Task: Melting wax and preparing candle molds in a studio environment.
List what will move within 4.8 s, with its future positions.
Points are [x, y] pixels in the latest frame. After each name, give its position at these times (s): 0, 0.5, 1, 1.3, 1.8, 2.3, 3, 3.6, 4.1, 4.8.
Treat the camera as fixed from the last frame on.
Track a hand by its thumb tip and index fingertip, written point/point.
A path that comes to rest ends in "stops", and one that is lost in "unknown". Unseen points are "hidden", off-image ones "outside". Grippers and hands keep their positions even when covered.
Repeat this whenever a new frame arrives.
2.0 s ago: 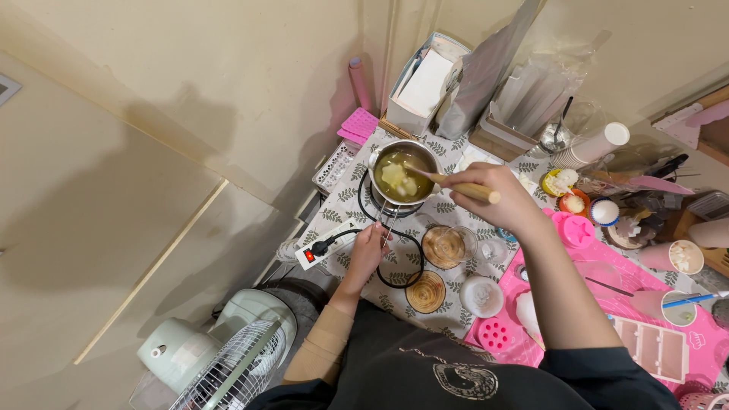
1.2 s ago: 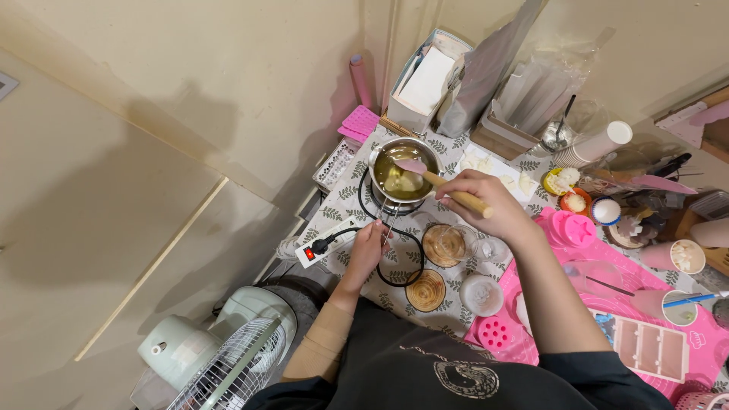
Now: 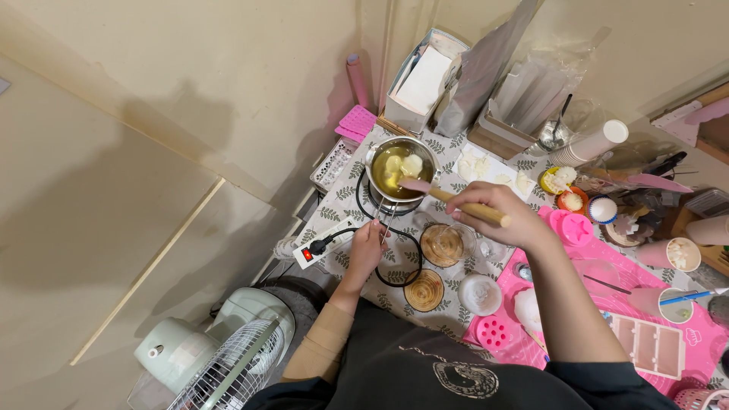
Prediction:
pink spatula with wooden handle: [445, 197] [425, 178] [444, 185] [425, 187] [447, 175] [426, 175] [432, 183] [448, 177] [427, 171] [437, 186]
right hand: [454, 216]/[449, 209] [429, 200]/[426, 192] [450, 194]/[449, 187] [431, 195]/[428, 188] [451, 175]/[452, 170] [430, 170]/[431, 172] [435, 178]/[434, 180] [450, 172]/[451, 171] [429, 173]/[427, 171] [441, 183]/[440, 182]

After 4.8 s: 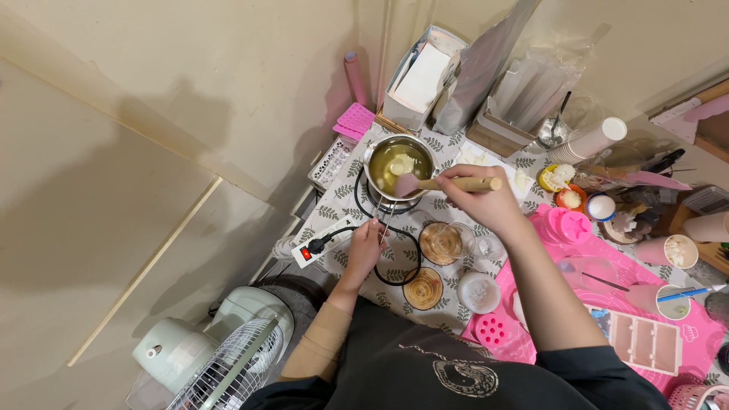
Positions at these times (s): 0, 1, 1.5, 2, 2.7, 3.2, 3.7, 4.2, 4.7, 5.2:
pink spatula with wooden handle: [437, 184] [433, 180] [448, 175] [431, 166] [428, 201] [438, 200] [426, 187] [432, 204] [442, 187] [424, 188]
right hand: [441, 181]/[440, 180] [439, 179]/[437, 178] [450, 171]/[452, 171] [432, 166]/[432, 164] [435, 218]/[441, 202] [446, 217]/[442, 206] [435, 204]/[430, 194] [444, 212]/[436, 203] [448, 198]/[444, 188] [432, 201]/[427, 192]

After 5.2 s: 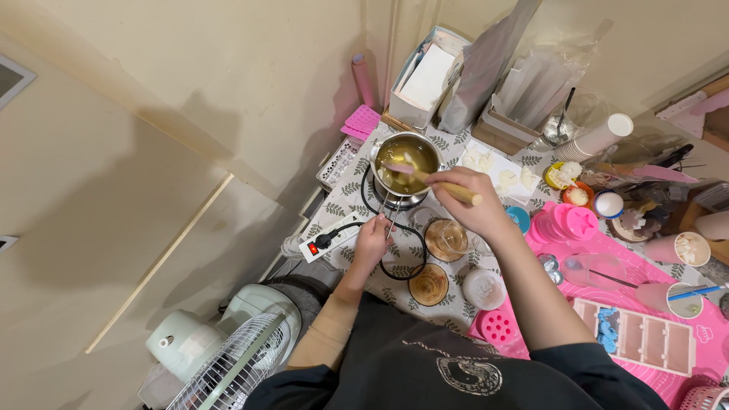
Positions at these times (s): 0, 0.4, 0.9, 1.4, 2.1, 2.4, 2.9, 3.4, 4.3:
pink spatula with wooden handle: [428, 178] [455, 172] [429, 180] [443, 182] [447, 175] [433, 187] [446, 169] [429, 182] [428, 174]
right hand: [437, 190]/[431, 181] [465, 175]/[458, 169] [441, 188]/[433, 181] [454, 187]/[448, 179] [454, 177]/[449, 170] [443, 188]/[436, 182] [454, 172]/[448, 165] [439, 186]/[431, 180] [440, 176]/[432, 172]

